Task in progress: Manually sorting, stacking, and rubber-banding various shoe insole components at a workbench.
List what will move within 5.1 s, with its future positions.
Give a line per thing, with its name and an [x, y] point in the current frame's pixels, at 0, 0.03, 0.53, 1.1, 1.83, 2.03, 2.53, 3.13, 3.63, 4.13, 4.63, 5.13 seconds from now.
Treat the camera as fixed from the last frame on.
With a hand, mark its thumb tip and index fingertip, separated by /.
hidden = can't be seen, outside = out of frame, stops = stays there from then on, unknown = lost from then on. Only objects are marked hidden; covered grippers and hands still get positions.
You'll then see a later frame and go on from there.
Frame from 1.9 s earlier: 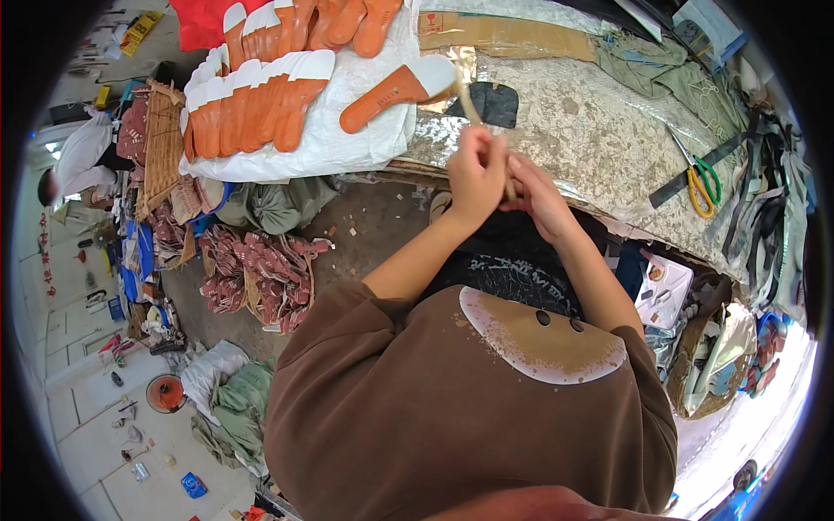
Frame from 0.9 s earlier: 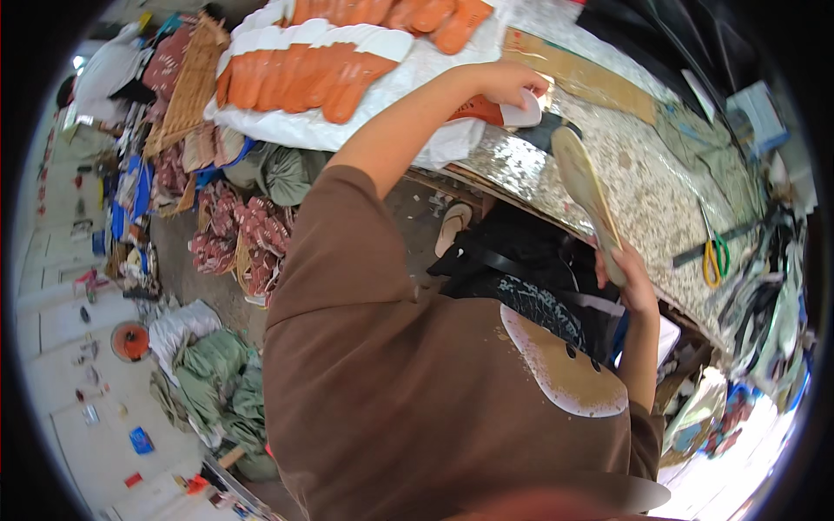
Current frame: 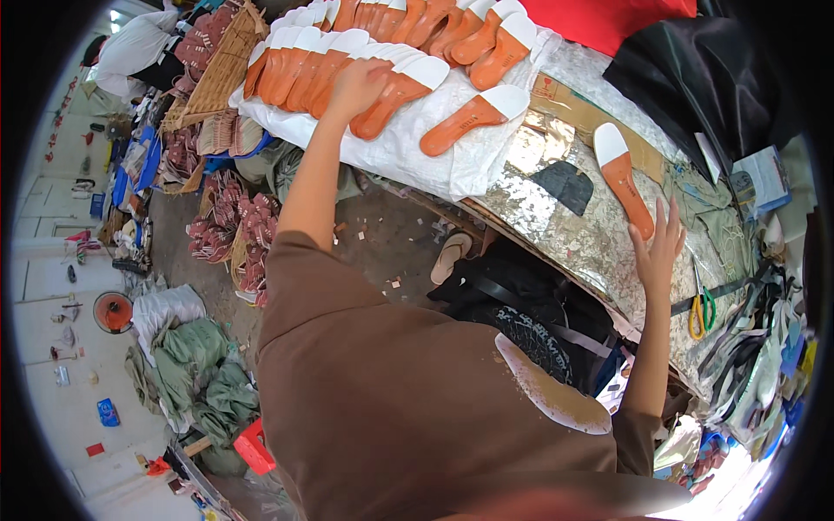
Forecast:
orange insole with white toe: [397, 95] [397, 95] [403, 88] [441, 95] [424, 116] stops
long black binding strip: hidden hidden hidden hidden hidden hidden [497, 319] [566, 318] [576, 297] [585, 332] [604, 331] [554, 341]
left hand: [390, 73]/[394, 59] [385, 81]/[388, 67] [392, 115]/[371, 101] [426, 125]/[412, 103] [430, 173]/[417, 156] [465, 251]/[465, 237] [474, 307]/[478, 292] [560, 331]/[578, 312] [575, 308]/[590, 296] [577, 339]/[590, 324] [500, 259]/[491, 257] [447, 239]/[442, 234]
right hand: [632, 225]/[657, 199] [631, 231]/[656, 204] [631, 257]/[640, 241] [637, 287]/[641, 277] [662, 298]/[670, 282] [669, 286]/[681, 265] [690, 317]/[662, 292] [589, 323]/[594, 317] [568, 323]/[582, 306] [609, 343]/[608, 349] [696, 393]/[684, 403] [655, 422]/[647, 433]

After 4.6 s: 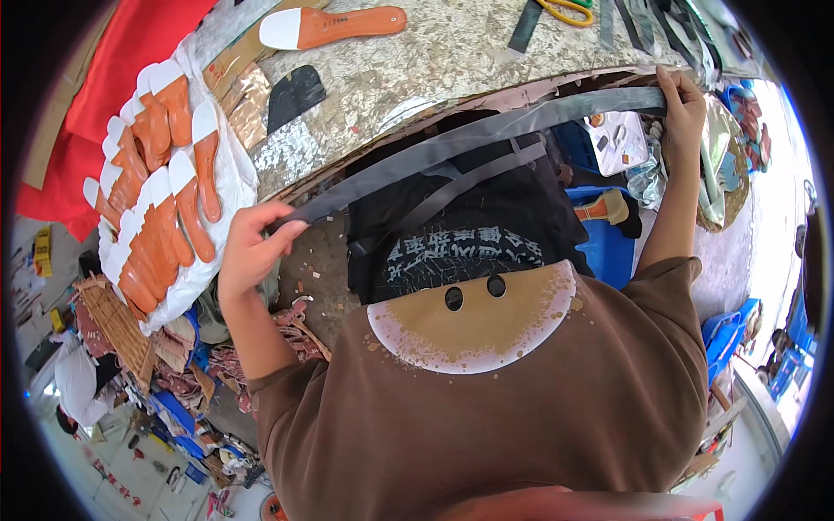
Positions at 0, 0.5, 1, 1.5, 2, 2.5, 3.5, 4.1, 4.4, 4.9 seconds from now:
long black binding strip: [469, 135] [466, 189] [371, 190] [381, 172] [418, 114] [423, 147] [447, 192] [398, 205] [369, 208] [321, 189]
green and yellow handled scissors: [563, 7] [563, 7] [563, 7] [563, 7] [563, 7] [563, 7] [563, 7] outside [550, 2] [405, 158]
left hand: [301, 222]/[298, 228] [267, 258]/[264, 259] [354, 201]/[344, 196] [290, 225]/[302, 222] [403, 123]/[401, 102] [415, 154]/[419, 122] [176, 276]/[181, 271] [197, 215]/[193, 192] [273, 186]/[281, 177] [302, 160]/[302, 155]
right hand: [658, 69]/[662, 92] [665, 134]/[671, 152] [417, 157]/[407, 136] [471, 138]/[486, 135] [434, 58]/[401, 93] [421, 116]/[409, 128] [697, 256]/[697, 262] [571, 12]/outside [565, 9]/outside [411, 198]/[390, 148]

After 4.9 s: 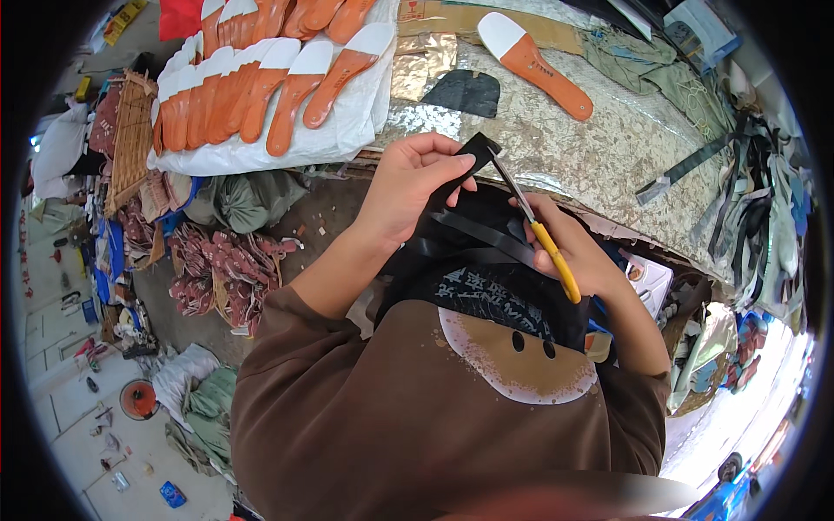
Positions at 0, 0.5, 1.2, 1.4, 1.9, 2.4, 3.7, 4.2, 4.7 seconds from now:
orange insole with white toe: [534, 66] [534, 66] [534, 66] [534, 66] [534, 66] [531, 76] [515, 128] [520, 134] [522, 131]
long black binding strip: [450, 189] [445, 191] [403, 225] [385, 226] [534, 202] [555, 208] [538, 174] [569, 172] [541, 188]
green and yellow handled scissors: [536, 224] [520, 208] [461, 238] [535, 228] [642, 149] stops
left hand: [467, 160]/[465, 154] [461, 171]/[457, 169] [397, 204]/[388, 201] [368, 202]/[361, 203] [547, 170]/[541, 166] [500, 52]/[501, 37] [508, 107]/[507, 95] [503, 113]/[503, 107] [518, 110]/[531, 113]
right hand: [528, 259]/[518, 202] [542, 226]/[494, 208] [452, 282]/[451, 239] [507, 247]/[511, 192] [542, 190]/[531, 176] [559, 187]/[549, 187] [522, 97]/[525, 89] [534, 122]/[538, 122] [537, 117]/[548, 115]

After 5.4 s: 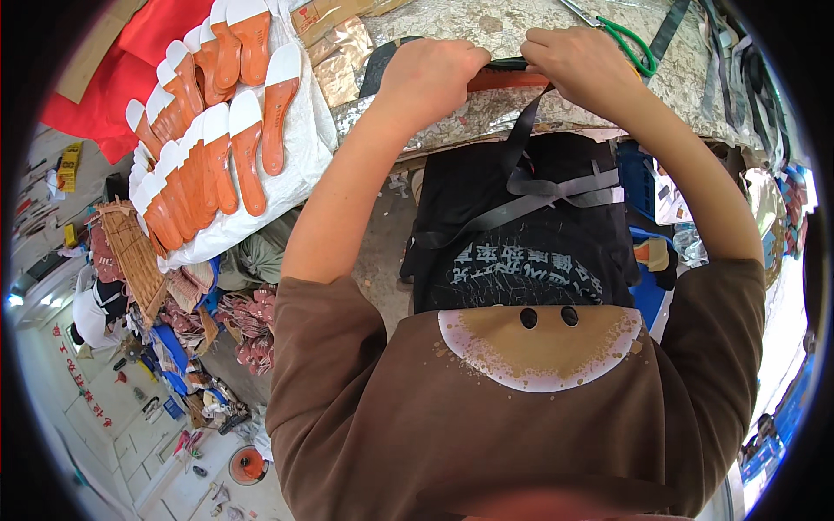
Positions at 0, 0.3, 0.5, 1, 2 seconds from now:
orange insole with white toe: [487, 78] [495, 79] [496, 81] [502, 77] [486, 145]
long black binding strip: [523, 126] [524, 120] [526, 118] [541, 101] [562, 130]
left hand: [461, 71]/[470, 70] [488, 78]/[494, 76] [487, 77]/[499, 70] [505, 76]/[514, 66] [513, 151]/[488, 142]
right hand: [550, 63]/[544, 57] [541, 64]/[531, 58] [555, 68]/[556, 64] [567, 65]/[572, 62] [581, 122]/[600, 139]

